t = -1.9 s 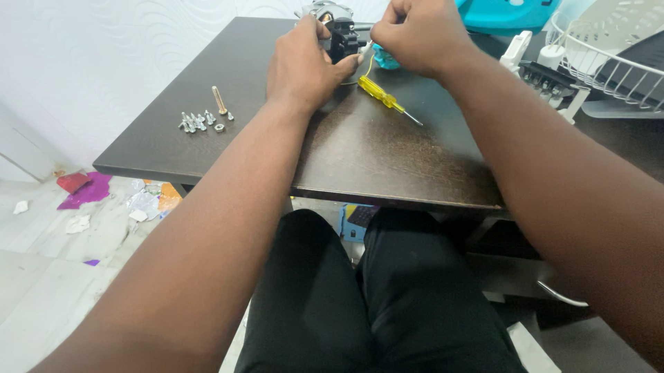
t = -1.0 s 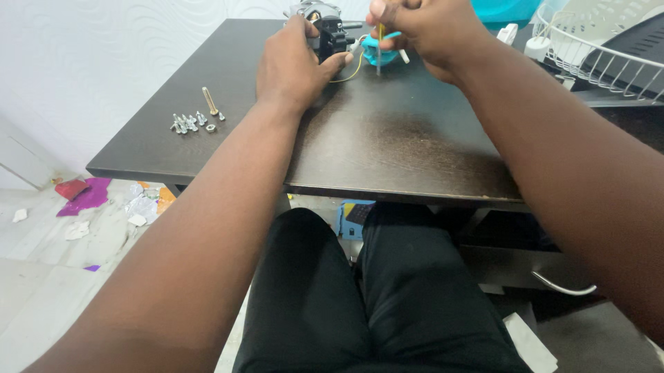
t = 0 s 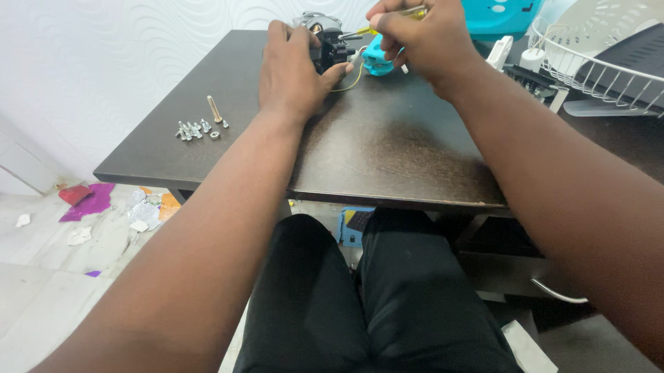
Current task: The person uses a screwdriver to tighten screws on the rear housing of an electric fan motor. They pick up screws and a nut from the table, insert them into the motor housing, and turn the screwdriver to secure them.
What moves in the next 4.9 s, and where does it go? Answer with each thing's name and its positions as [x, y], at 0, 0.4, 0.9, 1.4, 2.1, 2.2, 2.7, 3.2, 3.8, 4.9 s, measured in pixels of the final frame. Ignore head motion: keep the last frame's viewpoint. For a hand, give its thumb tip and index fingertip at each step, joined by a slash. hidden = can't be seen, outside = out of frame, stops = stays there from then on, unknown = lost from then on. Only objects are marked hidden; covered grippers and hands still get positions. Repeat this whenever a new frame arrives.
yellow screwdriver: [382, 25] [377, 36] [370, 46] [368, 46] [373, 39] stops
right hand: [379, 22]/[374, 20] [384, 38]/[383, 23] [376, 53]/[381, 48] [374, 39]/[378, 37] [366, 41]/[380, 38] [362, 34]/[378, 37] [361, 33]/[379, 37] [363, 45]/[384, 33] [371, 38]/[390, 38] [366, 44]/[378, 33]

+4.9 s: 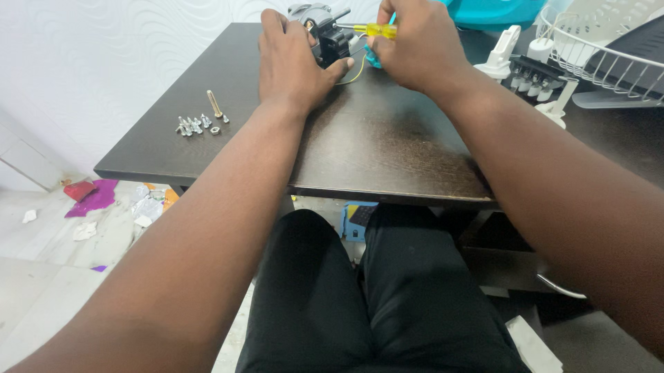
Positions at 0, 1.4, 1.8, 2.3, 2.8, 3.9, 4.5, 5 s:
yellow screwdriver: [376, 30] [377, 29] [375, 29] [375, 30] [376, 28] [373, 26] [366, 30] [359, 29]
left hand: [347, 63]/[306, 45] [350, 64]/[308, 44] [352, 66]/[309, 46] [353, 60]/[309, 43] [318, 53]/[310, 48] [318, 42]/[307, 43] stops
right hand: [369, 35]/[381, 23] [366, 31]/[389, 23] [372, 37]/[384, 22] [370, 38]/[384, 22] [369, 33]/[385, 27] [364, 34]/[377, 20] [366, 23]/[376, 43] [358, 23]/[373, 47]

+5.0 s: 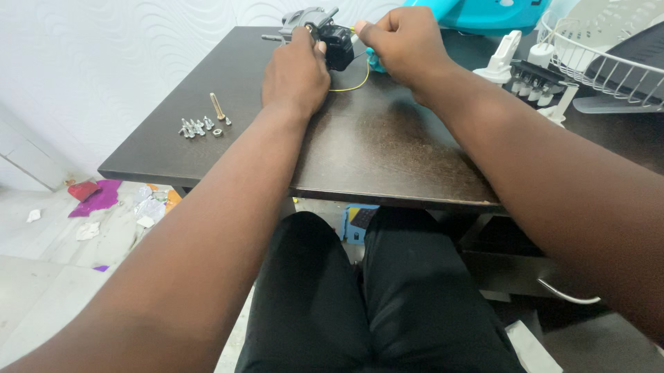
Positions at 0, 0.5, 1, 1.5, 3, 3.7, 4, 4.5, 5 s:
yellow screwdriver: [358, 32] [364, 37] [366, 36] [358, 34] [338, 52] [326, 68] stops
left hand: [320, 46]/[309, 47] [323, 45]/[310, 43] [318, 54]/[304, 56] [323, 52]/[309, 53] [302, 71]/[296, 57] [170, 115]/[165, 106] [167, 134]/[169, 127] [173, 132]/[172, 131] [168, 124]/[165, 126]
right hand: [357, 27]/[372, 50] [365, 38]/[384, 51] [357, 42]/[379, 35] [355, 34]/[374, 48] [338, 57]/[356, 68] [326, 72]/[343, 75] [326, 74]/[342, 81] stops

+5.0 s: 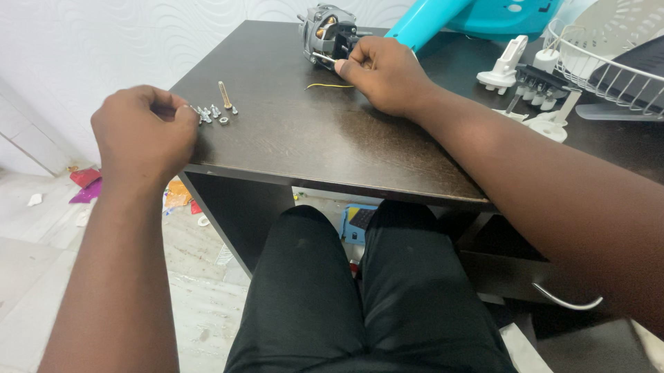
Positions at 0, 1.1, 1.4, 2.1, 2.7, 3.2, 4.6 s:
yellow screwdriver: [340, 63] [351, 46] [350, 44] [361, 27] [383, 10] hidden [377, 13]
fan motor with black rear housing: [331, 35] [331, 35] [331, 35] [342, 26] [348, 27] [349, 28] [349, 16]
small silver screw: [190, 106] hidden hidden hidden [366, 21] [372, 23] hidden
left hand: [182, 111]/[179, 112] [334, 48]/[335, 59] [332, 50]/[335, 64] [340, 15]/[325, 29] [355, 20]/[327, 27] [363, 28]/[333, 25] [364, 55]/[328, 19]
right hand: [340, 68]/[355, 76] [342, 59]/[348, 54] [344, 56]/[349, 57] [356, 42]/[360, 42] [376, 24]/[379, 35] [380, 22]/[383, 27] [370, 28]/[372, 31]

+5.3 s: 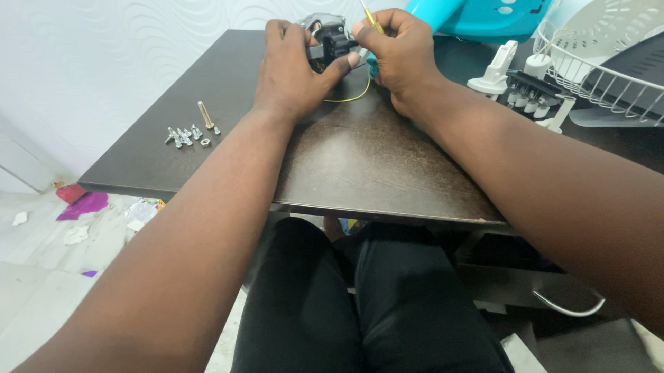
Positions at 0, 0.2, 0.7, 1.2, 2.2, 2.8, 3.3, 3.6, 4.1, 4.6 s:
yellow screwdriver: [373, 22] [371, 24] [371, 24] [367, 25] [363, 31] [356, 35] [367, 38] [367, 41] [366, 41] [361, 47]
fan motor with black rear housing: [326, 42] [324, 38] [328, 40] [341, 49] [338, 51] [324, 43] stops
left hand: [354, 63]/[307, 47] [353, 49]/[305, 43] [357, 58]/[310, 50] [366, 81]/[322, 57] [362, 81]/[321, 51] [353, 70]/[302, 39] [348, 76]/[302, 41] stops
right hand: [356, 27]/[361, 29] [355, 32]/[358, 34] [353, 30]/[356, 34] [350, 41]/[358, 44] [343, 36]/[353, 49] [354, 40]/[359, 40] [368, 47]/[371, 32] [367, 48]/[369, 32] [365, 46]/[370, 33] [362, 33]/[367, 46]

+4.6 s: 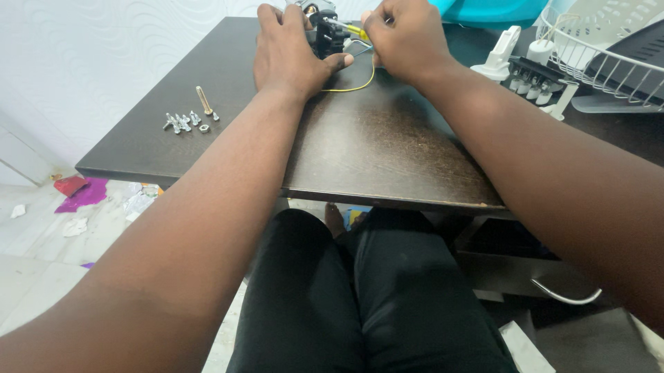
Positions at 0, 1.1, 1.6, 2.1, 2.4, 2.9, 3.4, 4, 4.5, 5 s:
right hand: [363, 17]/[368, 31] [355, 26]/[363, 24] [358, 22]/[368, 48] [354, 31]/[363, 25] [363, 21]/[364, 52] [361, 35]/[376, 26] [363, 35]/[374, 26] [359, 24]/[374, 46] [366, 32]/[376, 18] [364, 36]/[375, 23]

